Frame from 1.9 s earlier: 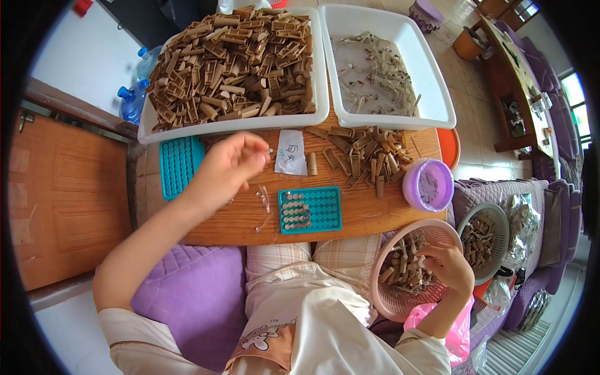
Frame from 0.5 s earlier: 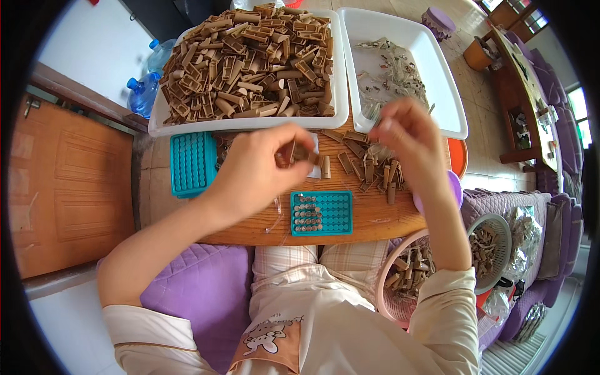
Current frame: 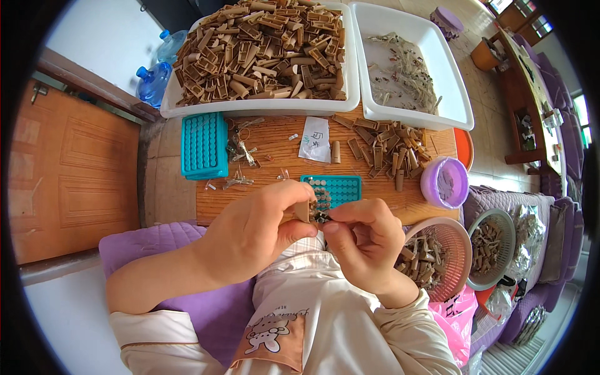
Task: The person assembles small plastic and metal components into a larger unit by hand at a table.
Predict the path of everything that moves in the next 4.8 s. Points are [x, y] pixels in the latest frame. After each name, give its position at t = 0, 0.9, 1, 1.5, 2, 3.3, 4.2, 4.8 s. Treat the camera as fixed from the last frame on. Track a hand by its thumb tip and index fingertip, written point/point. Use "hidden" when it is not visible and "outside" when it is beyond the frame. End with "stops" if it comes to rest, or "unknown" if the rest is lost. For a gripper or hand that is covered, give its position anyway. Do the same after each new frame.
brown plastic housing half-shell: [302, 211] [292, 177] [293, 177] [287, 174] [279, 169] [295, 180] [301, 193] [304, 201]
LED wire string with switch module: [321, 217] [293, 181] [291, 177] [288, 175] [280, 166] [293, 174] [302, 186] [301, 201]
left hand: [310, 234]/[301, 194] [291, 183]/[294, 145] [283, 173]/[292, 146] [288, 175]/[293, 146] [272, 161]/[284, 141] [293, 174]/[302, 155] [304, 194]/[313, 179] [298, 209]/[310, 197]
right hand: [325, 225]/[335, 216] [312, 207]/[308, 185] [310, 203]/[317, 174] [306, 198]/[319, 170] [292, 192]/[296, 163] [302, 182]/[294, 159] [335, 193]/[341, 189] [337, 196]/[340, 184]

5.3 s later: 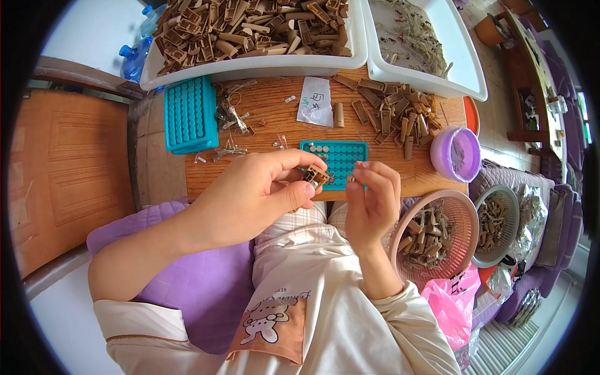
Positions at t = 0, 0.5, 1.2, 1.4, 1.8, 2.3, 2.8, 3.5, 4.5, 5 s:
brown plastic housing half-shell: [315, 177] [310, 177] [308, 166] [308, 167] [317, 178] [322, 186] [318, 199] [314, 169] [311, 155] [317, 160]
LED wire string with switch module: [311, 178] [308, 179] [305, 167] [305, 166] [314, 179] [320, 188] [318, 201] [312, 167] [317, 167] [323, 116]
silver button battery: [352, 179] [319, 183] hidden hidden hidden hidden hidden hidden hidden hidden
silver button battery: hidden hidden hidden hidden [328, 184] [335, 192] [328, 183] [318, 169] hidden hidden
brown plastic cover half-shell: hidden hidden hidden hidden hidden hidden hidden hidden [331, 168] [316, 172]
left hand: [309, 190]/[320, 172] [306, 194]/[315, 173] [301, 177]/[316, 165] [302, 177]/[317, 166] [310, 191]/[324, 170] [305, 202]/[319, 175] [306, 216]/[318, 185] [313, 176]/[328, 155] [317, 183]/[321, 133] [326, 188]/[324, 142]
right hand: [347, 180]/[354, 173] [320, 183]/[327, 178] [337, 176]/[338, 171] [339, 173]/[340, 169] [326, 186]/[337, 181] [325, 193]/[341, 193] [316, 206]/[330, 194] [363, 122]/[369, 115] [317, 194]/[335, 163] [287, 186]/[306, 153]

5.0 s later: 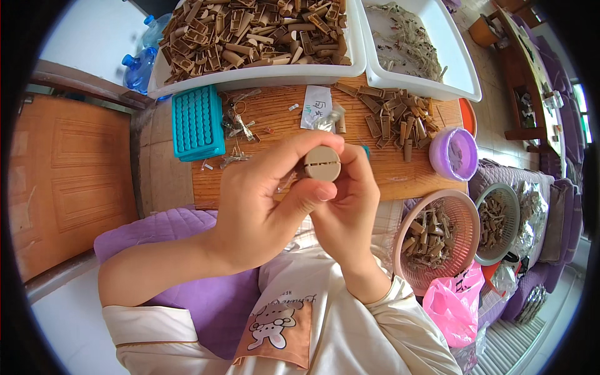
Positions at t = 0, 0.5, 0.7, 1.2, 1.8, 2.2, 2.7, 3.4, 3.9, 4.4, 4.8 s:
brown plastic housing half-shell: [322, 159] [325, 171] [333, 182] [319, 169] [311, 164] [310, 169] [310, 171] [313, 187] [314, 200] [316, 192] [330, 205]
brown plastic cover half-shell: [322, 171] [329, 176] [336, 185] [322, 171] [313, 167] [313, 171] [313, 174] [316, 189] [316, 202] [319, 194] [332, 207]
small white plastic tab: hidden hidden hidden hidden hidden hidden [457, 149] [332, 152] [331, 165] [329, 177] hidden
left hand: [333, 182]/[328, 143] [340, 181]/[345, 158] [338, 175]/[347, 171] [322, 158]/[328, 152] [315, 150]/[320, 147] [316, 153]/[320, 151] [318, 158]/[321, 155] [309, 158]/[328, 178] [317, 170]/[333, 184] [316, 164]/[336, 177] [329, 180]/[338, 196]
right hand: [296, 185]/[313, 155] [303, 198]/[292, 202] [333, 221]/[315, 223] [448, 150]/[451, 147] [463, 155]/[465, 144] [451, 153]/[451, 144] [460, 151]/[461, 151] [346, 169]/[355, 153] [340, 183]/[346, 175] [340, 175]/[346, 173] [342, 198]/[342, 186]

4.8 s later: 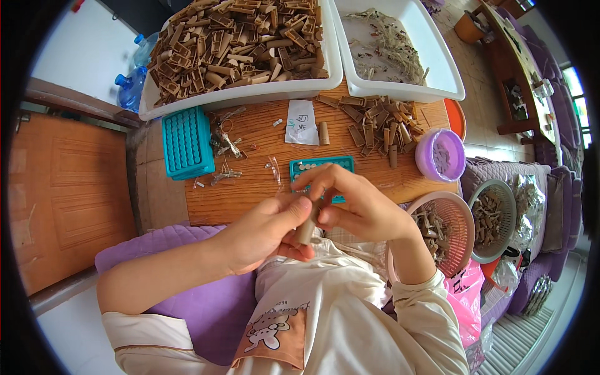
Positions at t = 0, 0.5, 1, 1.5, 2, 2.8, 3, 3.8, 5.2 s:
brown plastic housing half-shell: hidden hidden hidden [299, 108] [282, 218] [268, 207] [267, 205] [302, 224] [276, 201]
LED wire string with switch module: hidden hidden [355, 54] [400, 27] [317, 205] [316, 203] [317, 206] [317, 231] [279, 202]
left hand: [305, 194]/[319, 208] [284, 57]/[277, 57] [294, 37]/[274, 30] [309, 83]/[316, 85] [316, 217]/[317, 200] [308, 213]/[309, 187] [309, 213]/[302, 179] [311, 270]/[310, 197] [261, 212]/[272, 148]
right hand: [320, 210]/[318, 199] [444, 227]/[442, 216] [362, 55]/[368, 52] [399, 28]/[398, 20] [339, 210]/[325, 188] [316, 212]/[330, 191] [316, 216]/[334, 193] [312, 238]/[330, 230] [295, 225]/[310, 182]

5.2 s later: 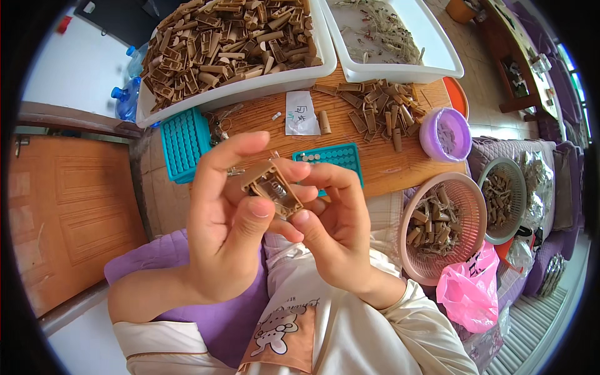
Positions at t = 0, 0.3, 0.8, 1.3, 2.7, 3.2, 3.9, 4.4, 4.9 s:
brown plastic housing half-shell: [274, 190] [270, 176] [297, 181] [279, 169] [272, 167] [269, 153] [276, 150] [280, 153] [286, 158]
LED wire string with switch module: [277, 190] [270, 172] [297, 189] [277, 157] [270, 153] [267, 148] [273, 149] [277, 152] [283, 154]
silver button battery: hidden hidden hidden hidden hidden [271, 152] [276, 156] [281, 159] [289, 160]
left hand: [255, 201]/[264, 135] [251, 167]/[262, 133] [297, 199]/[298, 157] [276, 162]/[280, 132] [280, 160]/[290, 150] [264, 151]/[281, 137] [274, 155]/[291, 142] [279, 160]/[293, 146] [286, 163]/[297, 150]
right hand: [298, 214]/[309, 168] [290, 202]/[296, 158] [286, 193]/[292, 149] [331, 168]/[331, 158] [297, 169]/[285, 153] [308, 173]/[307, 151] [308, 178]/[302, 162] [321, 159]/[316, 150] [325, 157]/[322, 150]

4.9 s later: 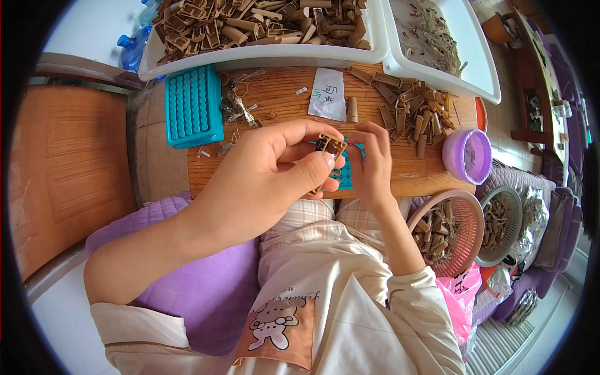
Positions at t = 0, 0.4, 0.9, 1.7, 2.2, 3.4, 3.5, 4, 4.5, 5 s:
brown plastic housing half-shell: [327, 153] [329, 156] [319, 165] [342, 178] [340, 182] [335, 176] [337, 174] [334, 153] [343, 150] [340, 159]
LED wire string with switch module: [324, 146] [326, 155] [321, 153] [338, 180] [337, 185] [332, 177] [334, 174] [332, 152] [350, 157] hidden
silver button battery: hidden [339, 165] [326, 157] hidden hidden hidden hidden hidden hidden hidden
silver button battery: hidden hidden hidden [363, 182] [354, 192] [338, 180] [340, 177] [339, 150] hidden hidden
brown plastic cover half-shell: hidden hidden hidden hidden hidden hidden hidden [398, 158] [365, 174] [356, 165]
left hand: [331, 161]/[339, 144] [327, 167]/[335, 144] [327, 158]/[341, 152] [345, 194]/[349, 167] [338, 202]/[344, 169] [336, 192]/[344, 173] [339, 189]/[348, 163] [325, 149]/[338, 126] [344, 176]/[352, 126] [352, 198]/[352, 131]
right hand: [350, 148]/[349, 140] [343, 164]/[353, 161] [355, 156]/[356, 140] [359, 178]/[373, 175] [352, 190]/[366, 189] [394, 123]/[405, 117] [397, 124]/[406, 118] [408, 185]/[417, 170] [357, 201]/[379, 165] [332, 186]/[346, 162]

